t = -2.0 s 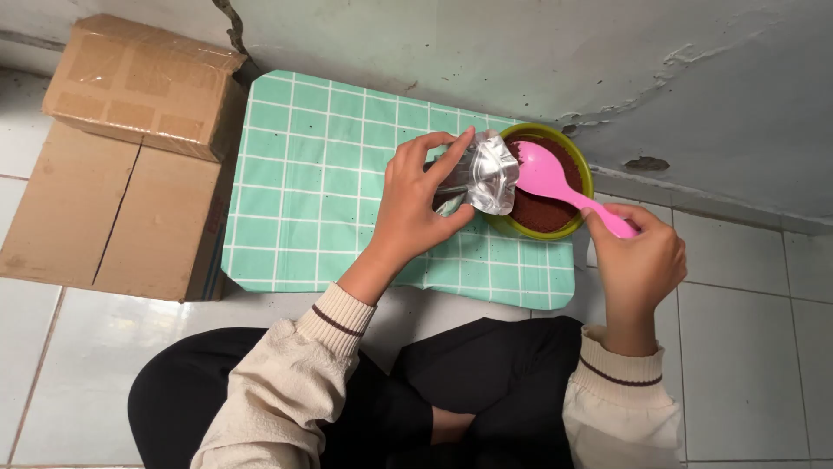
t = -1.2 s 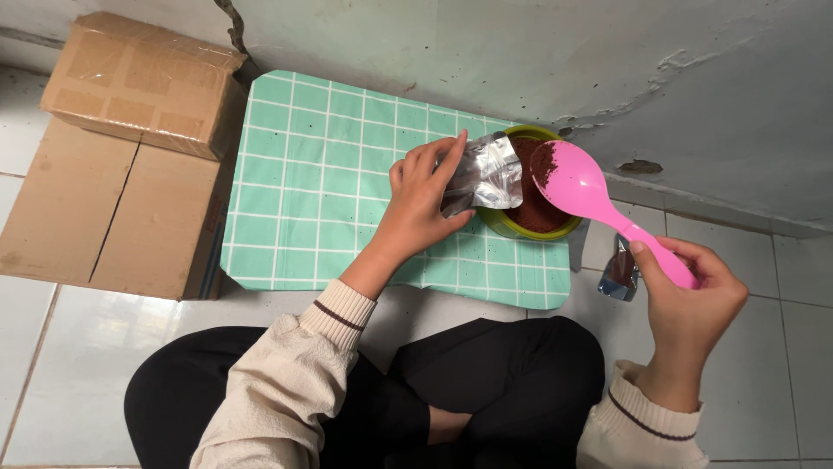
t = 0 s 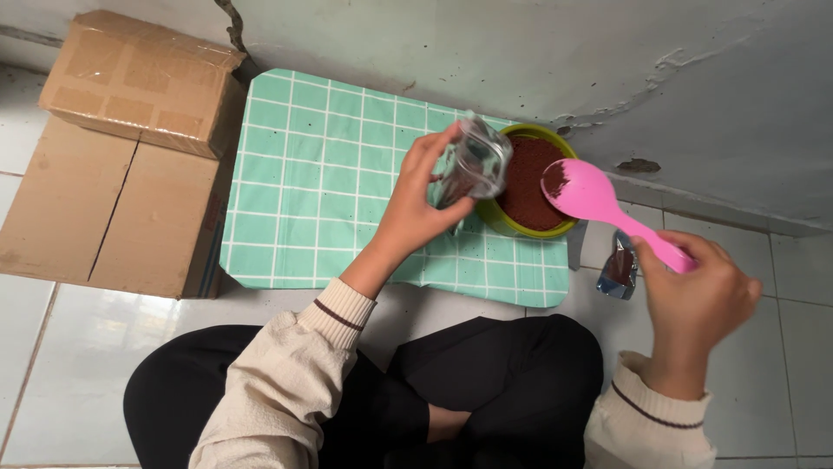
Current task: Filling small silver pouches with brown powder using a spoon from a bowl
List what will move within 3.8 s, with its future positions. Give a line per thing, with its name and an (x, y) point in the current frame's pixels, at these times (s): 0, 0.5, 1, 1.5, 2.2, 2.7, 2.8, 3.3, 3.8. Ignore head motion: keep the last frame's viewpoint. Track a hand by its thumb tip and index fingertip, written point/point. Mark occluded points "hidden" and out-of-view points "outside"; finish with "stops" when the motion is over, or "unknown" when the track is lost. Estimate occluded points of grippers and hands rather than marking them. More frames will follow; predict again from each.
pink plastic spoon: (612, 212) (580, 196) (574, 196) (597, 201) (592, 198) (611, 200) (602, 202) (573, 194) (567, 202)
open silver foil pouch: (472, 162) (477, 181) (476, 178) (476, 179) (474, 178) (471, 172) (474, 176) (478, 175) (481, 187)
left hand: (468, 199)/(460, 126) (464, 210)/(478, 144) (463, 210)/(471, 140) (491, 221)/(473, 141) (490, 217)/(469, 138) (486, 211)/(466, 132) (485, 216)/(471, 138) (488, 207)/(472, 132) (483, 220)/(483, 148)
right hand: (640, 238)/(659, 237) (607, 209)/(627, 206) (600, 210)/(617, 213) (634, 224)/(653, 223) (632, 233)/(656, 235) (638, 226)/(664, 222) (630, 226)/(652, 223) (596, 212)/(616, 211) (593, 220)/(607, 222)

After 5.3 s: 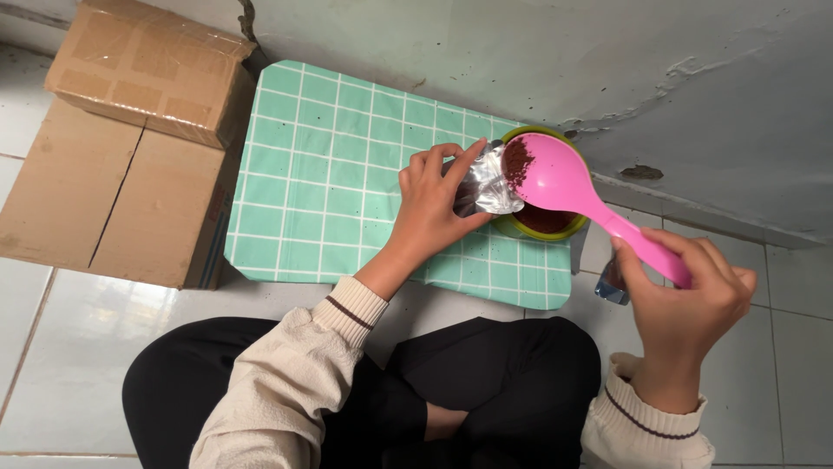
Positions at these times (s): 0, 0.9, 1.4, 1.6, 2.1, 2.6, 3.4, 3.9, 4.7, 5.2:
pink plastic spoon: (591, 205) (585, 187) (571, 190) (568, 193) (587, 202) (600, 204) (597, 204) (628, 210) (584, 198) (577, 190)
left hand: (491, 215)/(484, 142) (477, 209)/(479, 139) (479, 211)/(476, 139) (478, 211)/(473, 140) (489, 215)/(482, 142) (482, 215)/(484, 144) (495, 215)/(489, 144) (499, 209)/(475, 128) (470, 210)/(491, 143) (492, 221)/(490, 153)
right hand: (622, 236)/(647, 237) (611, 202)/(623, 204) (591, 210)/(610, 209) (590, 216)/(606, 218) (611, 224)/(623, 230) (628, 231)/(646, 228) (634, 229)/(659, 237) (660, 238)/(684, 238) (615, 206)/(631, 207) (605, 201)/(618, 202)

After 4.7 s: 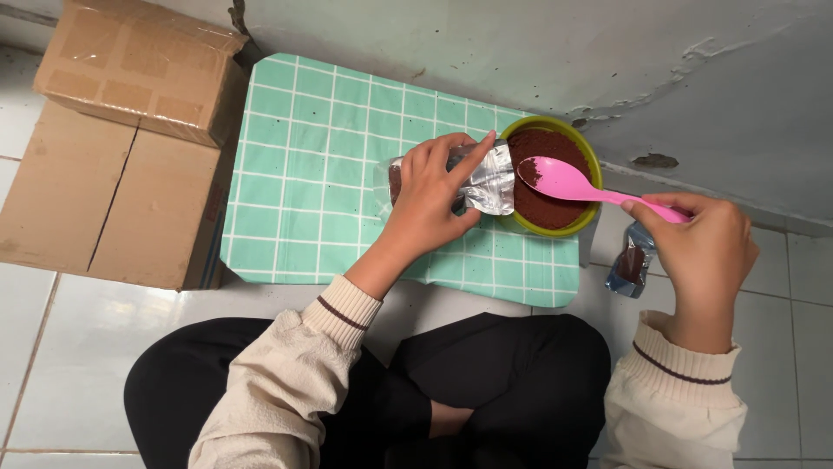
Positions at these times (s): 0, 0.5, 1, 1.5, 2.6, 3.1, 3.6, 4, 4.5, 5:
pink plastic spoon: (592, 193) (585, 185) (604, 197) (646, 210) (663, 201) (606, 195) (594, 202) (630, 197) (609, 197) (618, 213)
open silver foil pouch: (474, 179) (481, 178) (484, 180) (491, 180) (493, 180) (475, 157) (478, 162) (486, 171) (486, 171) (482, 164)
left hand: (472, 207)/(493, 138) (496, 218)/(493, 147) (471, 209)/(479, 141) (483, 212)/(485, 142) (503, 224)/(486, 141) (489, 199)/(461, 119) (490, 203)/(466, 123) (498, 212)/(476, 132) (502, 211)/(476, 132) (496, 206)/(469, 127)
right hand: (625, 202)/(642, 202) (615, 196)/(629, 197) (635, 216)/(652, 215) (684, 235)/(714, 221) (712, 224)/(741, 216) (636, 212)/(656, 202) (628, 224)/(641, 222) (668, 225)/(687, 221) (649, 226)/(670, 231) (648, 232)/(682, 223)

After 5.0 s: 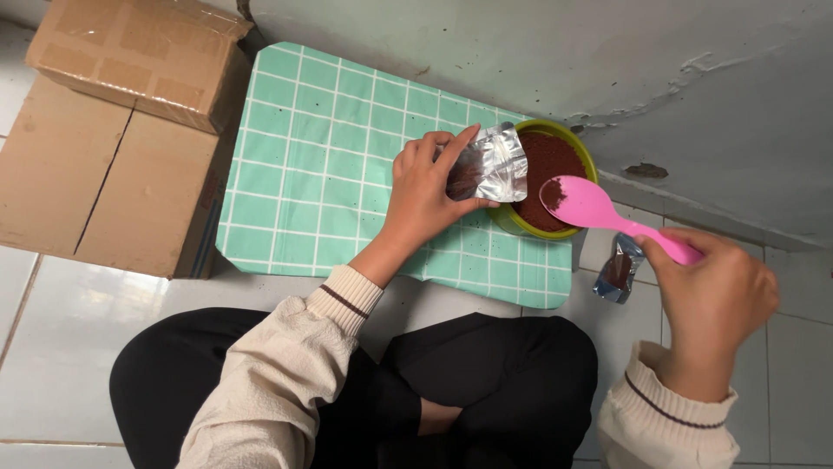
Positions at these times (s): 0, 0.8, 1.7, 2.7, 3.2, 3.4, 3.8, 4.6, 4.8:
pink plastic spoon: (614, 219) (582, 217) (598, 209) (603, 192) (615, 200) (633, 198) (623, 203) (589, 206) (591, 208)
right hand: (642, 238)/(675, 231) (607, 245)/(619, 244) (630, 235)/(650, 243) (622, 212)/(644, 210) (642, 226)/(667, 223) (660, 228)/(689, 229) (653, 232)/(683, 233) (611, 225)/(632, 227) (616, 232)/(636, 235)

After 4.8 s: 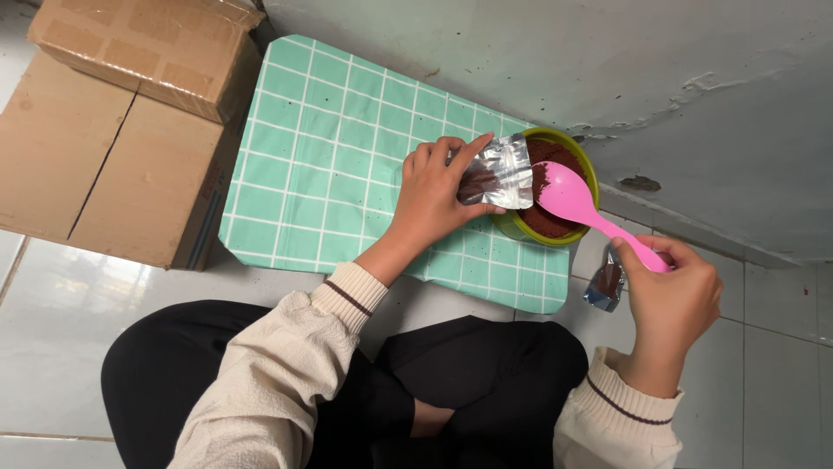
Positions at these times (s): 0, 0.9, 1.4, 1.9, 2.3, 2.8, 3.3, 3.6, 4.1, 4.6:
pink plastic spoon: (592, 216) (608, 210) (593, 211) (620, 222) (588, 206) (585, 213) (618, 214) (602, 209) (614, 213) (582, 207)
right hand: (616, 240)/(635, 245) (631, 246)/(658, 246) (616, 247)/(637, 255) (630, 249)/(650, 253) (598, 229)/(613, 229) (601, 239)/(620, 237) (637, 246)/(667, 246) (624, 241)/(648, 245) (634, 237)/(657, 238) (594, 231)/(614, 233)

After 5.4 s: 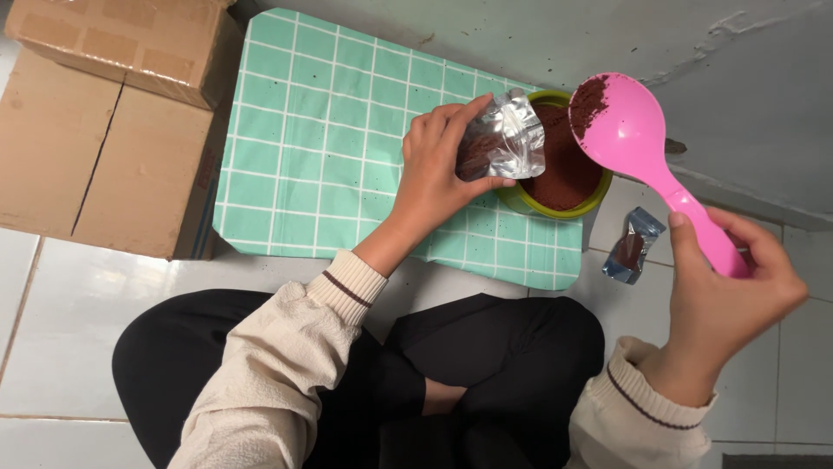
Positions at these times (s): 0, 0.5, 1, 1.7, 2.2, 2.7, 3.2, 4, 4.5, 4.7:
pink plastic spoon: (656, 176) (615, 180) (657, 195) (612, 181) (612, 188) (603, 189) (669, 187) (669, 193) (663, 190) (656, 189)
open silver foil pouch: (500, 139) (498, 141) (494, 140) (507, 152) (505, 151) (505, 149) (508, 156) (514, 161) stops
left hand: (516, 185)/(487, 100) (518, 186)/(486, 102) (512, 176)/(480, 98) (512, 197)/(501, 112) (508, 192)/(500, 109) (515, 196)/(498, 103) (513, 199)/(504, 114) (520, 203)/(510, 117) stops
right hand: (679, 211)/(704, 213) (646, 219)/(666, 227) (681, 234)/(709, 238) (638, 202)/(663, 196) (653, 194)/(665, 194) (635, 192)/(638, 205) (703, 222)/(733, 213) (712, 220)/(746, 214) (701, 215)/(738, 218) (689, 213)/(729, 216)

